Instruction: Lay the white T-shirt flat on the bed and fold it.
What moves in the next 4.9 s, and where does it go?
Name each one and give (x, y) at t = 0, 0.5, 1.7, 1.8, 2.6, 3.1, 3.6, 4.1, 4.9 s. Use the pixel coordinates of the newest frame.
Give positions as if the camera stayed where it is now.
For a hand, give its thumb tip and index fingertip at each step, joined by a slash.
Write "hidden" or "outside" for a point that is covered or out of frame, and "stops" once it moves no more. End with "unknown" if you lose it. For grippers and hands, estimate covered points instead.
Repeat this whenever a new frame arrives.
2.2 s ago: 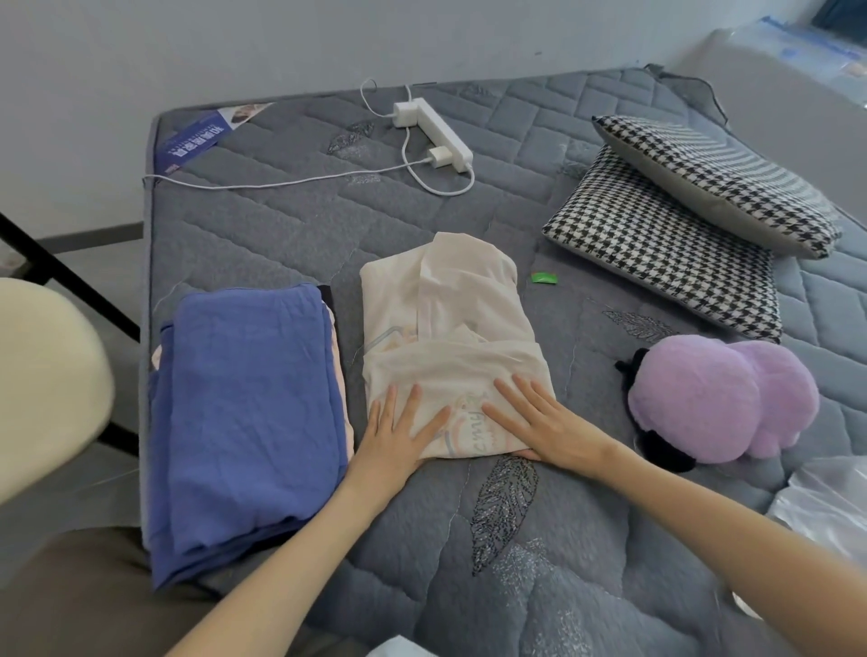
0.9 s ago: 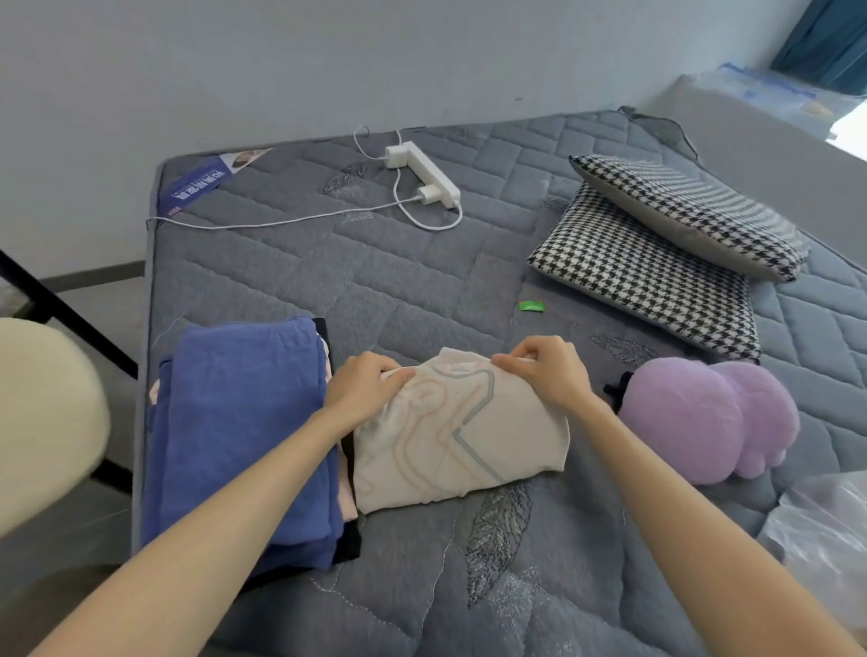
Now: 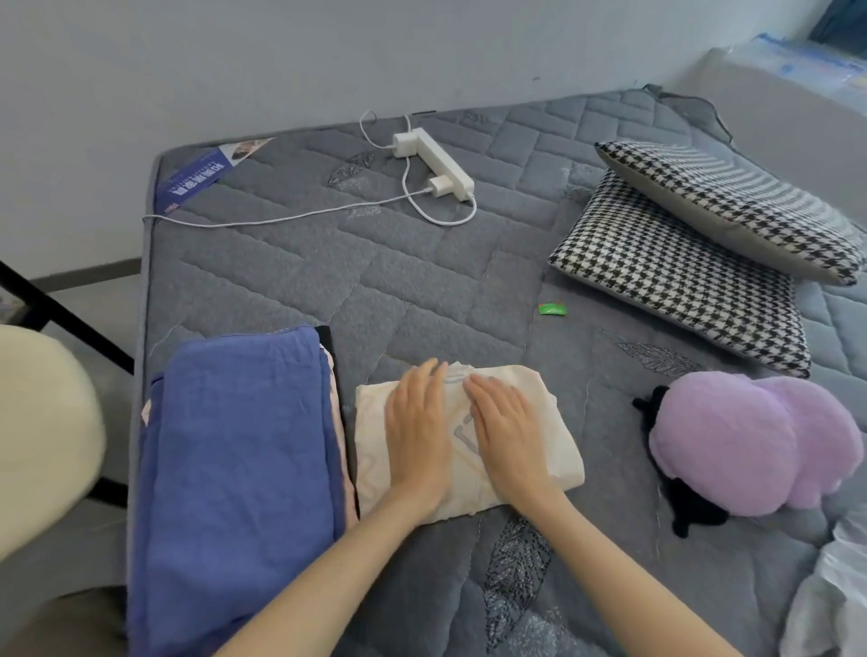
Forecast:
white patterned T-shirt: (463, 440) (463, 444) (469, 414) (459, 400) (206, 458) (215, 450) (206, 454) (154, 453) (230, 486)
left hand: (438, 399)/(439, 357) (420, 420)/(407, 385) (415, 381)/(389, 349) (403, 366)/(377, 331) (125, 500)/(49, 483) (122, 440)/(120, 458) (143, 427)/(132, 471) (74, 438)/(62, 446) (181, 447)/(169, 392)
right hand: (477, 412)/(469, 384) (497, 409)/(503, 373) (530, 356)/(535, 344) (524, 334)/(529, 320) (209, 368)/(216, 327) (278, 377)/(340, 346) (253, 396)/(323, 373) (177, 376)/(249, 322) (235, 414)/(235, 367)

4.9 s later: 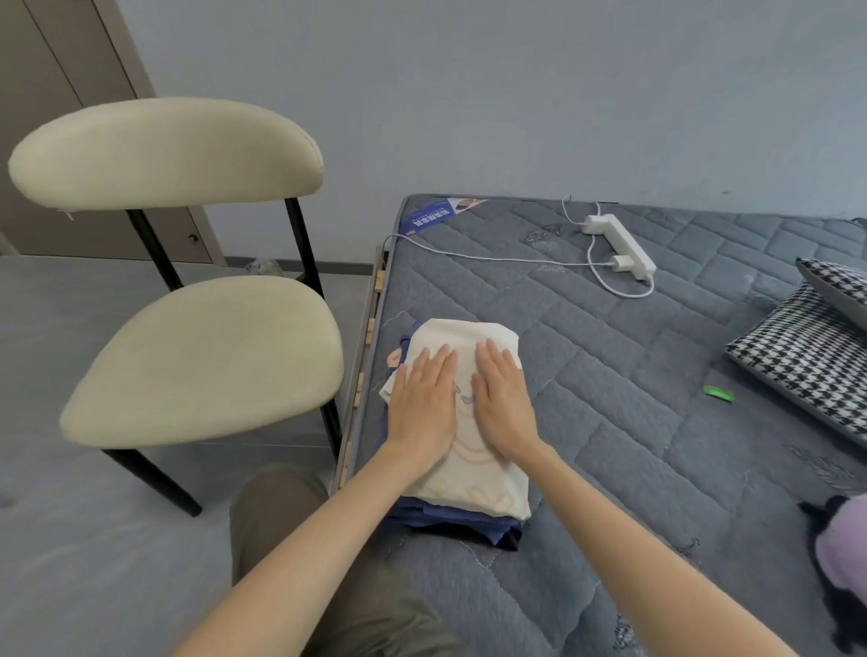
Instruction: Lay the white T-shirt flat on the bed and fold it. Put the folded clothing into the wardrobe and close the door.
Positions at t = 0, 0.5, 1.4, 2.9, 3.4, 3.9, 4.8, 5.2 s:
white patterned T-shirt: (461, 417) (449, 420) (455, 419) (279, 337) (50, 286) hidden hidden hidden
stack of folded blue, pink and black clothes: (454, 517) (454, 517) (456, 489) (226, 401) outside hidden hidden hidden
left hand: (447, 377)/(447, 341) (432, 394)/(427, 360) (432, 371)/(404, 352) (216, 283)/(191, 272) outside unknown
right hand: (478, 371)/(481, 341) (460, 389)/(459, 356) (482, 378)/(515, 356) (296, 269)/(321, 242) (38, 200)/(138, 174) outside unknown

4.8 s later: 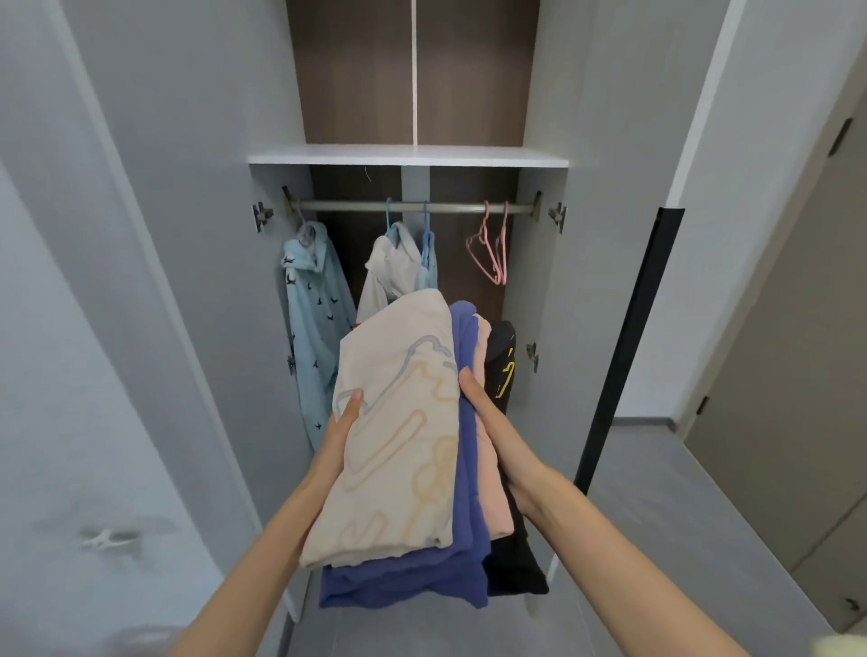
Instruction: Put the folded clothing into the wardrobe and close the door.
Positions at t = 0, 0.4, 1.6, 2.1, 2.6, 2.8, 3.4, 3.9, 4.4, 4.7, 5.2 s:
white patterned T-shirt: (396, 431) (370, 325) (291, 101) (322, 120) (336, 121) (339, 123) (338, 117) (345, 109) (340, 109) (332, 109) (314, 110)
stack of folded blue, pink and black clothes: (467, 522) (422, 426) (336, 182) (344, 189) (348, 183) (347, 184) (348, 170) (352, 159) (351, 155) (340, 151) (314, 148)
left hand: (359, 390)/(370, 390) (335, 285)/(342, 284) (262, 54)/(253, 54) (301, 81)/(296, 82) (321, 88)/(313, 102) (323, 95)/(314, 110) (320, 102)/(323, 108) (357, 158)/(329, 102) (344, 148)/(332, 99) (333, 144)/(318, 101) (295, 133)/(289, 100)
right hand: (454, 375)/(431, 384) (416, 274)/(396, 286) (335, 41)/(330, 47) unknown

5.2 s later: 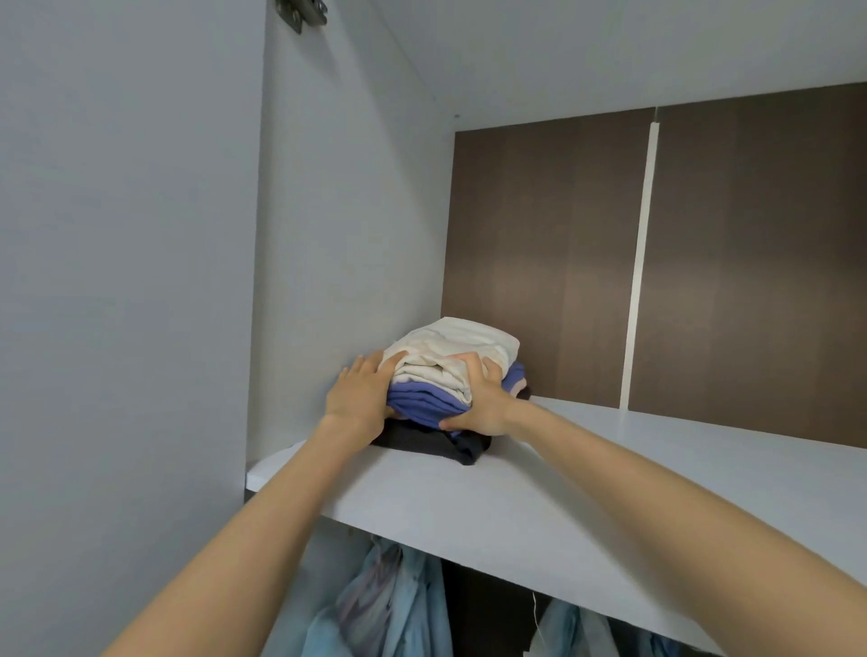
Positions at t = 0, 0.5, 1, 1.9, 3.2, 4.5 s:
stack of folded blue, pink and black clothes: (433, 415) (432, 409) (445, 400) (445, 400) (445, 400) hidden
plain white wardrobe door: (122, 366) (122, 366) (122, 366) (122, 366) outside (414, 613)
left hand: (396, 401)/(401, 343) (403, 417)/(392, 354) (388, 422)/(386, 360) unknown
right hand: (439, 421)/(452, 358) (452, 430)/(463, 357) (516, 461)/(516, 413) unknown

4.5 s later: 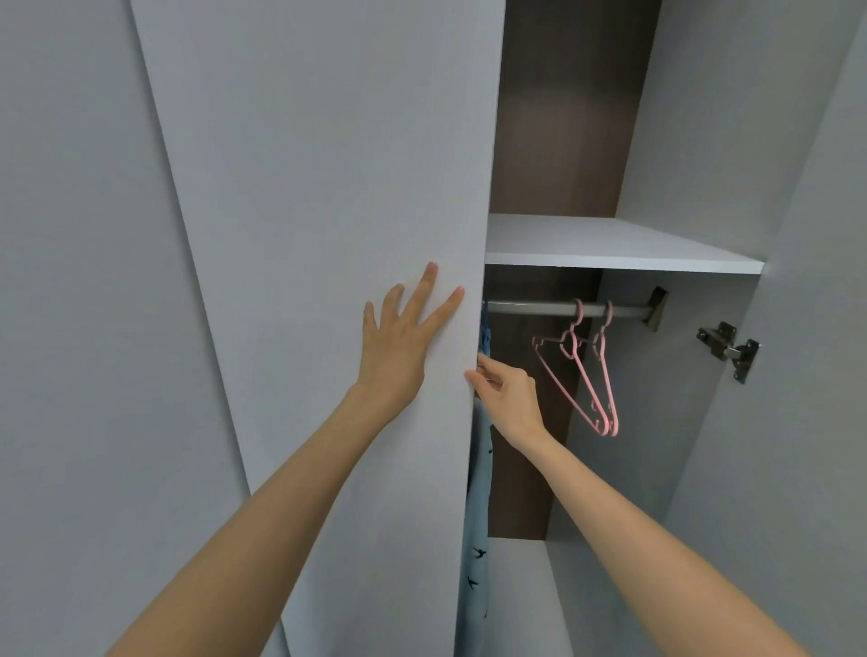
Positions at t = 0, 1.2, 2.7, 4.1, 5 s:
white wardrobe door with black handle: (799, 420) (799, 420) outside (650, 291) (637, 274)
left hand: (429, 342)/(454, 280) (454, 329)/(456, 269) outside (506, 371)/(440, 298) (487, 342)/(430, 280)
right hand: (466, 375)/(471, 353) (542, 363)/(535, 339) outside (532, 346)/(493, 318) (493, 343)/(490, 315)

